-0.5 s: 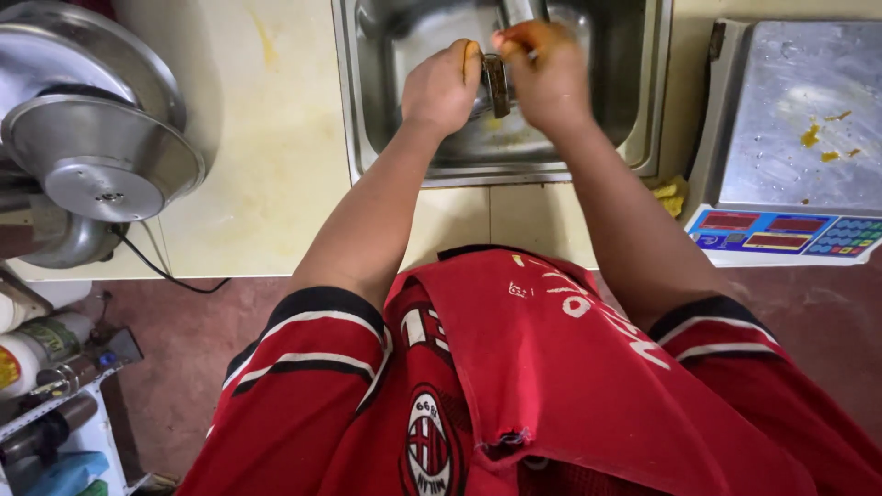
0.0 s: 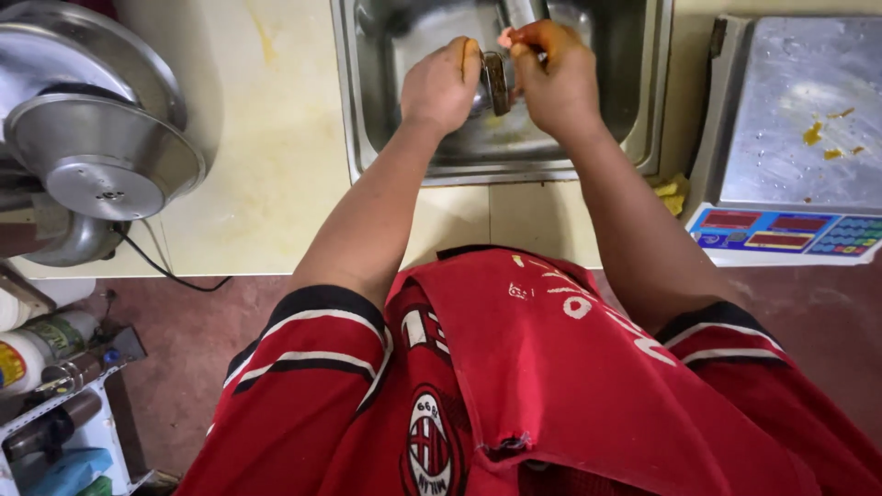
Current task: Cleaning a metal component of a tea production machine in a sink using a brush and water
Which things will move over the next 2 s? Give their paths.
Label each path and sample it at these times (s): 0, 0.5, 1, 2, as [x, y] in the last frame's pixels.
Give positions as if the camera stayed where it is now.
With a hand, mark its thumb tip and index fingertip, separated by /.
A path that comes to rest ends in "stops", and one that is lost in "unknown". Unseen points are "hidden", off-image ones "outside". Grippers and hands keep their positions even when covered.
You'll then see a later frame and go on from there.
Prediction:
small pink brush: [509, 40] [532, 58] [492, 57] [496, 68]
right hand: [523, 49]/[512, 41] [534, 57]/[541, 61] [505, 57]/[509, 38] [498, 72]/[498, 61]

